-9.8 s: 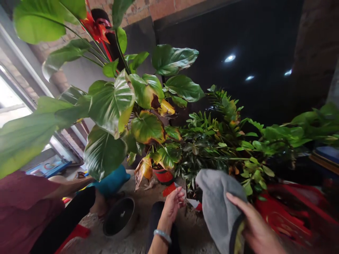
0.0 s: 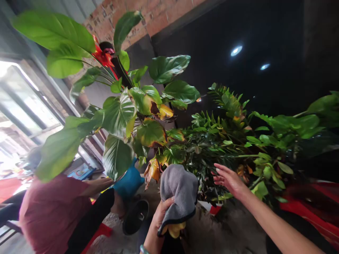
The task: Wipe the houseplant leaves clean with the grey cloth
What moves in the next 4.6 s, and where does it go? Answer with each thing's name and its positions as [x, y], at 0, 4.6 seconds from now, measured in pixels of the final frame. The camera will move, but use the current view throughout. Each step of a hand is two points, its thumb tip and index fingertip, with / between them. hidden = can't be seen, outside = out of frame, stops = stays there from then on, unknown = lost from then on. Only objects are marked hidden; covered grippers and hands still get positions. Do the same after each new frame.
grey cloth with yellow underside: [179, 196] [225, 189]
left hand: [175, 198]/[177, 203] [225, 194]/[221, 188]
right hand: [213, 170]/[214, 165] [242, 175]/[228, 174]

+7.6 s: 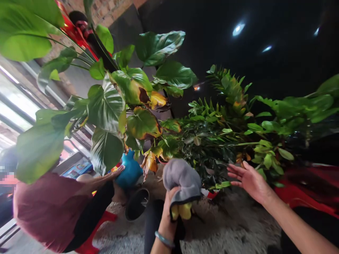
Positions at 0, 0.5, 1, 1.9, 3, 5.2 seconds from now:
grey cloth with yellow underside: [182, 185] [189, 187] [199, 185] [225, 148] [218, 168] [182, 186]
left hand: [182, 184]/[180, 186] [182, 188]/[183, 187] [197, 194]/[197, 196] [224, 154]/[217, 148] [215, 176]/[208, 164] [184, 192]/[181, 180]

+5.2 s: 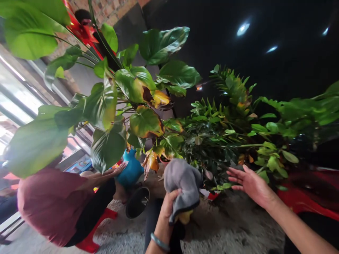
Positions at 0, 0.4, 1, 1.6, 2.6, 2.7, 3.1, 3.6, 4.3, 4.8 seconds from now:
grey cloth with yellow underside: [183, 186] [191, 185] [205, 184] [226, 177] [211, 157] [213, 178] [204, 144] [182, 144] [188, 177] [177, 163]
right hand: [239, 167]/[229, 168] [237, 167]/[228, 167] [240, 166]/[228, 166] [241, 167]/[228, 164] [239, 168]/[231, 171] [237, 169]/[231, 173] [237, 170]/[230, 175] [239, 173]/[235, 177] [232, 178]/[230, 182] [232, 178]/[230, 174]

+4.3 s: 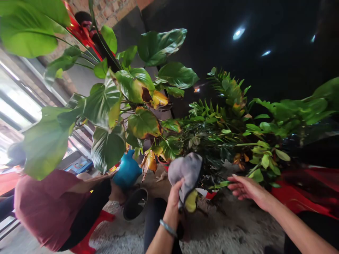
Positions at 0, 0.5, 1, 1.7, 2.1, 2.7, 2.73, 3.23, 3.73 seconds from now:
grey cloth with yellow underside: [186, 176] [175, 163] [173, 159] [195, 161] [199, 139] [206, 144] [207, 143] [214, 140] [215, 158]
left hand: [187, 177]/[186, 179] [182, 167]/[182, 167] [181, 165]/[178, 164] [199, 165]/[194, 159] [206, 148]/[200, 142] [210, 154]/[204, 147] [210, 152]/[204, 146] [216, 147]/[212, 141] [214, 165]/[208, 156]
right hand: [229, 177]/[227, 181] [228, 176]/[227, 173] [238, 167]/[232, 163] [237, 166]/[231, 162] [237, 164]/[231, 162] [241, 162]/[231, 162] stops

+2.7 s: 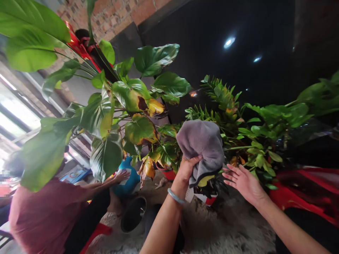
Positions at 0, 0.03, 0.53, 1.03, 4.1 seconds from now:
grey cloth with yellow underside: [202, 148] [203, 148] [210, 144] [211, 163] [187, 182]
left hand: [206, 159]/[201, 152] [206, 156]/[200, 150] [212, 151]/[207, 146] [210, 169]/[204, 160] [190, 183]/[189, 181]

